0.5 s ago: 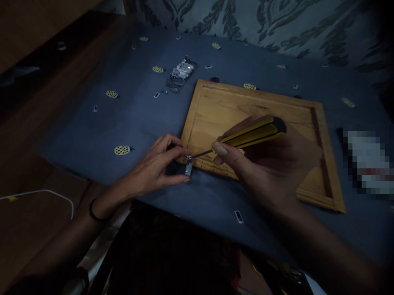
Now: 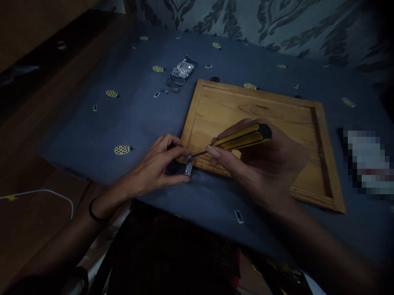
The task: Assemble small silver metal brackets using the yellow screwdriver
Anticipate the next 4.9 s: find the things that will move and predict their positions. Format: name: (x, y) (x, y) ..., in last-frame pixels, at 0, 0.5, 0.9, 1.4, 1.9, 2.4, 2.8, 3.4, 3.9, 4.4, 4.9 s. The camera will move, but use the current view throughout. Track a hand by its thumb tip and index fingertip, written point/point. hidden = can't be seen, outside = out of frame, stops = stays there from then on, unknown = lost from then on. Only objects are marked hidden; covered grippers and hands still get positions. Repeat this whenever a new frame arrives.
yellow and black screwdriver: (234, 141) (231, 143) (238, 143) (235, 144) (232, 144) (233, 149) (233, 150) (230, 152) (229, 152) (229, 155) (244, 148)

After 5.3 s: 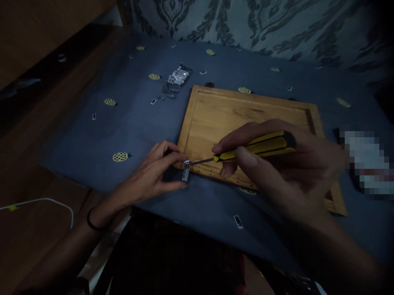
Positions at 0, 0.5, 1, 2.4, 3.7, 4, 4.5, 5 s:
yellow and black screwdriver: (245, 151) (235, 154) (231, 155) (224, 154) (232, 151) (222, 150) (215, 147) (219, 148)
right hand: (223, 146)/(221, 152) (217, 151)/(214, 156) (212, 151)/(210, 155) (200, 151)/(205, 159) (208, 143)/(215, 151) (201, 149)/(205, 153) (189, 157)/(198, 151) (188, 156)/(205, 151)

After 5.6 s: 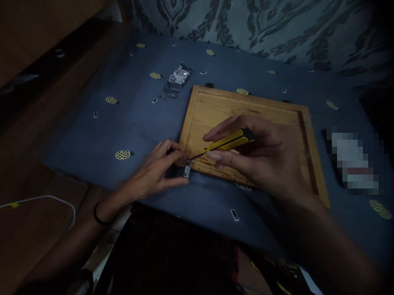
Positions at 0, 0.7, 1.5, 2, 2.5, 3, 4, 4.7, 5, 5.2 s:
yellow and black screwdriver: (223, 145) (219, 152) (221, 152) (217, 152) (241, 141) (227, 144) (237, 140) (221, 147) stops
right hand: (197, 158)/(212, 146) (194, 164)/(207, 154) (202, 161)/(204, 152) (195, 159)/(210, 156) (221, 135)/(231, 138) (208, 141)/(216, 145) (214, 139)/(223, 140) (200, 153)/(208, 148) (197, 155)/(206, 148) (196, 158)/(202, 150)

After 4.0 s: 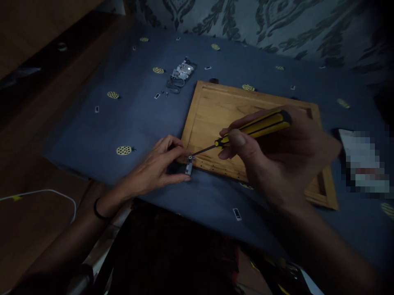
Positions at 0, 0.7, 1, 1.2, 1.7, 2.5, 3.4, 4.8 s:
yellow and black screwdriver: (244, 134) (226, 142) (225, 143) (224, 144) (224, 143) (223, 145) (240, 143) (233, 146)
right hand: (219, 133)/(228, 135) (203, 148)/(212, 143) (200, 151)/(210, 144) (199, 153)/(205, 145) (198, 146)/(206, 146) (199, 150)/(200, 147) (217, 135)/(218, 145) (205, 147)/(212, 150)

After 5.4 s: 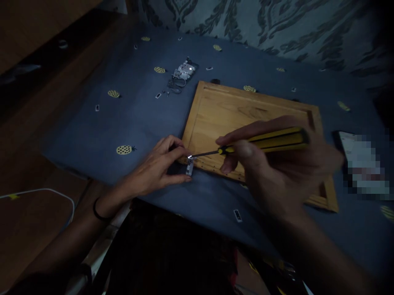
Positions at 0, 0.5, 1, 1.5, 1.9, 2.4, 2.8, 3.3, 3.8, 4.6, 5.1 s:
left hand: (192, 176)/(193, 159) (192, 177)/(194, 158) (195, 183)/(194, 154) (193, 180)/(191, 151) (188, 170)/(186, 144) (200, 287)/(195, 266) (167, 180)/(166, 178) (160, 165)/(159, 168) (171, 168)/(168, 158) (190, 179)/(189, 148) (179, 149)/(179, 139)
right hand: (221, 139)/(228, 142) (226, 130)/(232, 143) (242, 122)/(240, 137) (272, 127)/(265, 145) (262, 130)/(257, 145) (269, 134)/(267, 146) (293, 134)/(273, 144) (285, 126)/(276, 140) (299, 123)/(274, 141) (262, 136)/(256, 147) (231, 135)/(228, 134)

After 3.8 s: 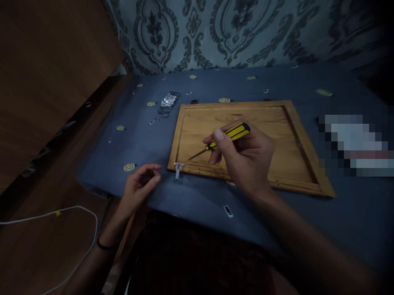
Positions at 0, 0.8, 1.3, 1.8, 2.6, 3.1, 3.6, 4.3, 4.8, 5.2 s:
yellow and black screwdriver: (222, 140) (191, 144) (195, 136) (198, 137) (194, 137) stops
small silver T-shaped bracket: hidden hidden hidden hidden hidden hidden hidden (181, 131) (190, 143) (196, 170)
left hand: (163, 175)/(162, 168) (180, 183)/(178, 158) (167, 159)/(169, 152) (159, 124)/(158, 118) (161, 114)/(158, 109) (161, 115)/(159, 109) (161, 117)/(159, 112) (173, 129)/(171, 133) (193, 142)/(184, 144) (197, 156)/(197, 156)
right hand: (210, 129)/(215, 141) (198, 140)/(205, 148) (197, 142)/(196, 142) (200, 151)/(191, 148) (195, 154)/(190, 157) (194, 155)/(190, 158) (194, 155)/(189, 158) (199, 145)/(192, 144) (198, 151)/(196, 155) (189, 179)/(197, 184)

